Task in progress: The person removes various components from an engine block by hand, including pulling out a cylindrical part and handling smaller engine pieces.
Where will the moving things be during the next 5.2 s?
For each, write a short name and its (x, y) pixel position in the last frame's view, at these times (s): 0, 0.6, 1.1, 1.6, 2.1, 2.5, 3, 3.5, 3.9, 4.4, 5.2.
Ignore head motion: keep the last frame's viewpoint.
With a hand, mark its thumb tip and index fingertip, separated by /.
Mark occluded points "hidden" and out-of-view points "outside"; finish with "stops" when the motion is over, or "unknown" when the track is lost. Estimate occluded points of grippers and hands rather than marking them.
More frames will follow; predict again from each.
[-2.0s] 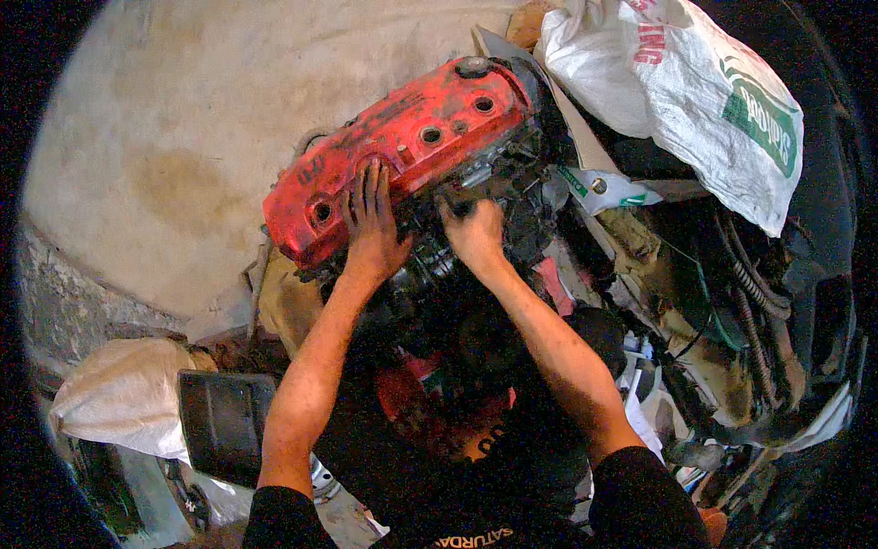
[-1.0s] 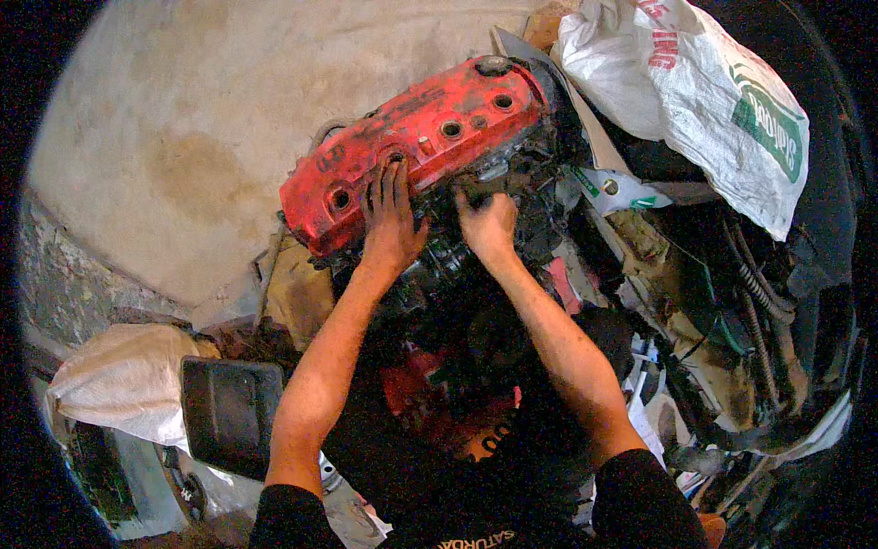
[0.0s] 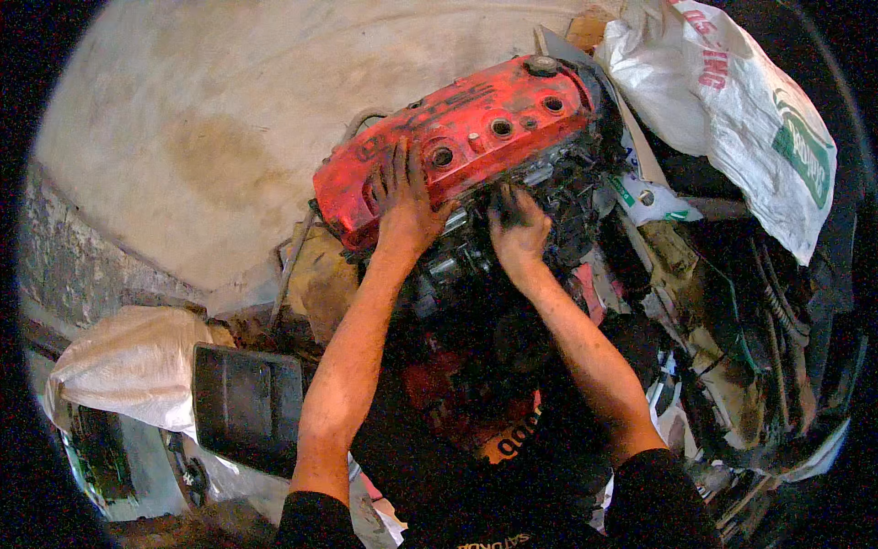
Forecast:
dark grimy hand brush: (508, 209) (496, 219) (502, 210) (496, 218) (480, 232) (507, 197) (506, 202) (540, 191) (529, 210) (506, 200) (530, 203)
right hand: (492, 205)/(507, 189) (495, 222)/(491, 201) (495, 220)/(485, 194) (491, 222)/(487, 201) (482, 231)/(477, 208) (497, 218)/(498, 184) (490, 215)/(494, 189) (511, 207)/(522, 193) (493, 205)/(507, 182) (499, 194)/(513, 178) (494, 192)/(503, 187)

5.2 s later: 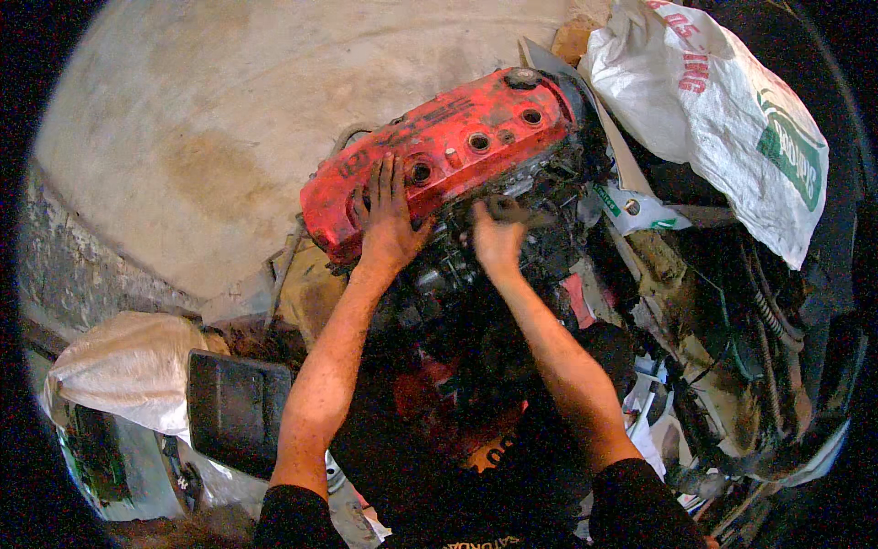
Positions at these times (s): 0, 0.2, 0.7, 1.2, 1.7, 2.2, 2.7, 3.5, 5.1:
dark grimy hand brush: (516, 214) (484, 237) (492, 223) (525, 213) (514, 212) (489, 228) (523, 224) (509, 207) (503, 211)
right hand: (479, 203)/(489, 198) (478, 205)/(484, 193) (481, 206)/(489, 197) (493, 197)/(506, 180) (482, 205)/(498, 191) (477, 212)/(494, 200) (495, 203)/(511, 196) (477, 218)/(484, 204) (478, 220)/(483, 209)

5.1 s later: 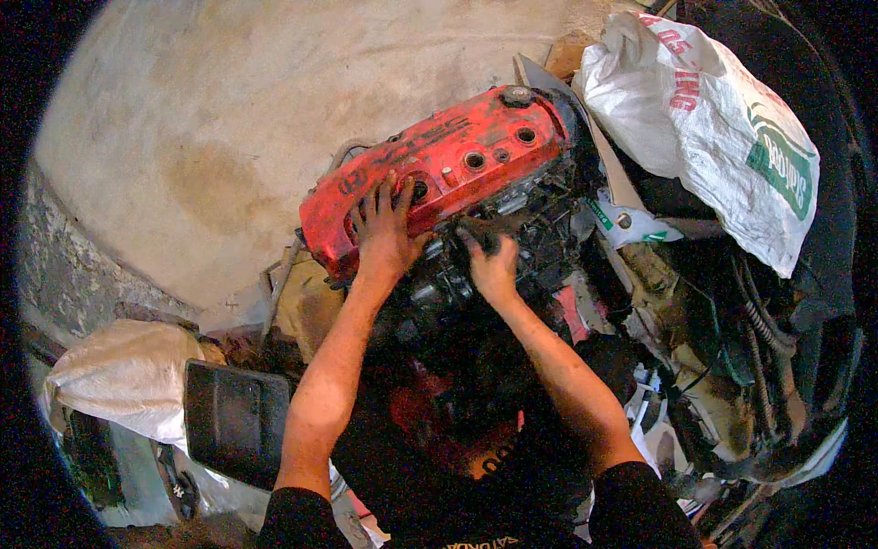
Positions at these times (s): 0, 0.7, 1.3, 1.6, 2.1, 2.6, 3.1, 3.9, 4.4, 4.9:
dark grimy hand brush: (490, 228) (490, 232) (496, 221) (514, 255) (498, 274) (509, 251) (499, 229) (515, 235) (517, 221) (487, 253)
left hand: (426, 235)/(407, 180) (419, 237)/(404, 180) (417, 244)/(403, 180) (433, 247)/(404, 179) (435, 243)/(405, 177) (431, 241)/(406, 178) (409, 245)/(403, 181) (416, 245)/(405, 182) (430, 236)/(402, 181) (432, 232)/(403, 182)
right hand: (466, 237)/(471, 226) (481, 241)/(479, 222) (473, 238)/(484, 222) (480, 253)/(489, 241) (463, 263)/(473, 248) (468, 253)/(476, 240) (466, 234)/(477, 225) (475, 243)/(481, 226) (470, 228)/(480, 223) (467, 238)/(474, 222)

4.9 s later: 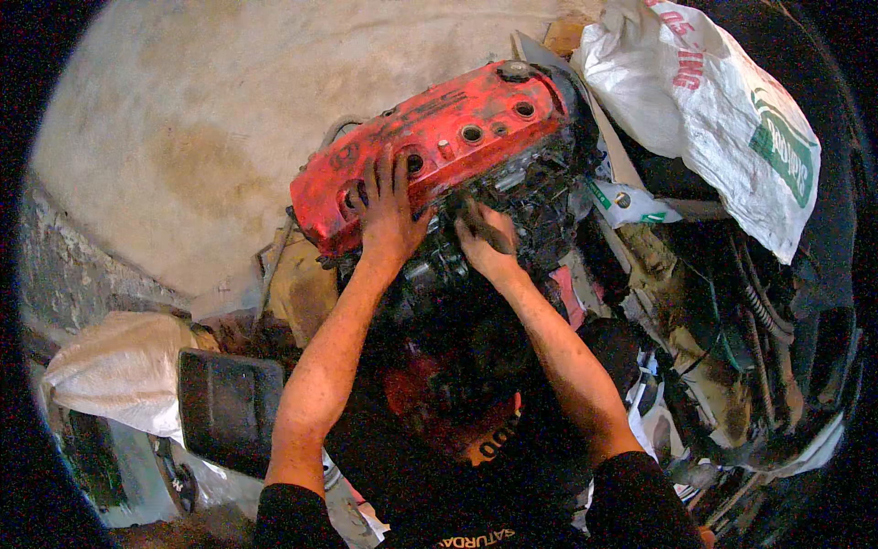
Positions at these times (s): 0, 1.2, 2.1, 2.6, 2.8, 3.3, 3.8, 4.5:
dark grimy hand brush: (486, 231) (494, 219) (479, 255) (448, 257) (434, 280) (523, 206) (500, 217) (468, 218)
left hand: (429, 209)/(400, 156) (423, 203)/(401, 156) (406, 217)/(405, 156) (391, 228)/(394, 161) (399, 227)/(399, 159) (438, 209)/(409, 156) (439, 204)/(410, 153) (426, 203)/(406, 154)
right hand: (466, 215)/(472, 199) (467, 202)/(475, 202) (470, 261)/(471, 246) (431, 258)/(435, 244) (425, 275)/(427, 260) (473, 212)/(485, 210) (470, 211)/(473, 218) (455, 229)/(466, 219)

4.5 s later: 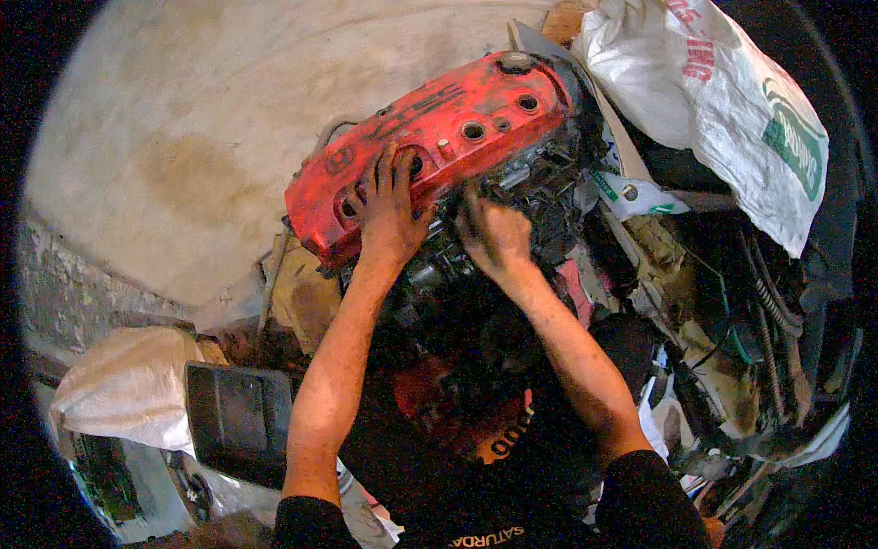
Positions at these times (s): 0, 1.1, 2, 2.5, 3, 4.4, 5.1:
dark grimy hand brush: (475, 217) (490, 235) (483, 236) (481, 237) (494, 239) (474, 224) (463, 226)
left hand: (429, 204)/(407, 153) (449, 225)/(429, 163) (438, 229)/(428, 162) (437, 227)/(428, 163) (431, 214)/(432, 164) (425, 209)/(424, 163) (429, 207)/(429, 161)
right hand: (461, 229)/(472, 218) (481, 215)/(493, 197) (471, 209)/(506, 180) (469, 207)/(500, 180) (472, 213)/(501, 186) (452, 209)/(487, 179) (456, 209)/(491, 181)

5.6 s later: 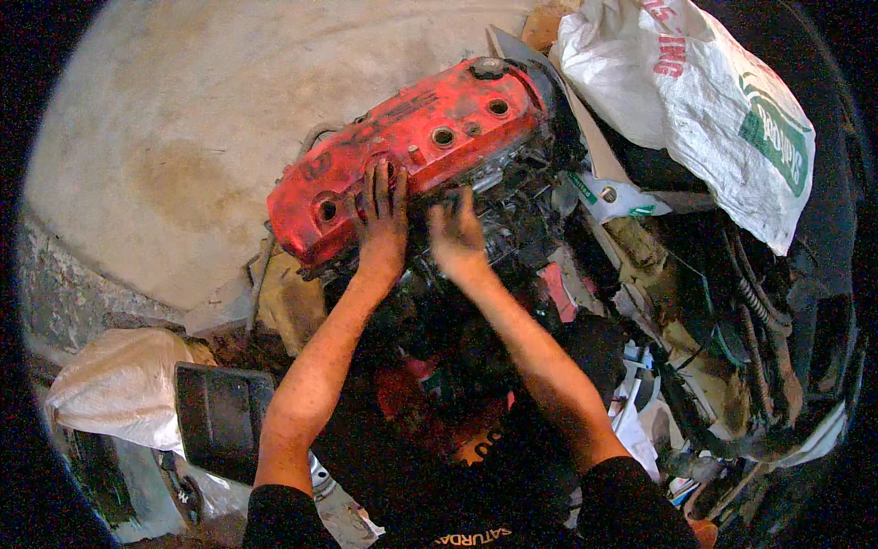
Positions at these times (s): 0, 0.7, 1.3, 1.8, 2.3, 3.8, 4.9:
dark grimy hand brush: (451, 220) (445, 231) (472, 226) (448, 240) (451, 233) (447, 228) (496, 209)
left hand: (406, 211)/(403, 166) (404, 213)/(401, 167) (404, 227)/(403, 169) (406, 230)/(397, 171) (413, 230)/(403, 168) (400, 227)/(396, 169) (416, 237)/(394, 171)
right hand: (435, 211)/(463, 187) (430, 214)/(460, 184) (446, 208)/(471, 197) (441, 205)/(442, 211) (443, 204)/(452, 208) (434, 213)/(449, 213) (445, 210)/(458, 195)

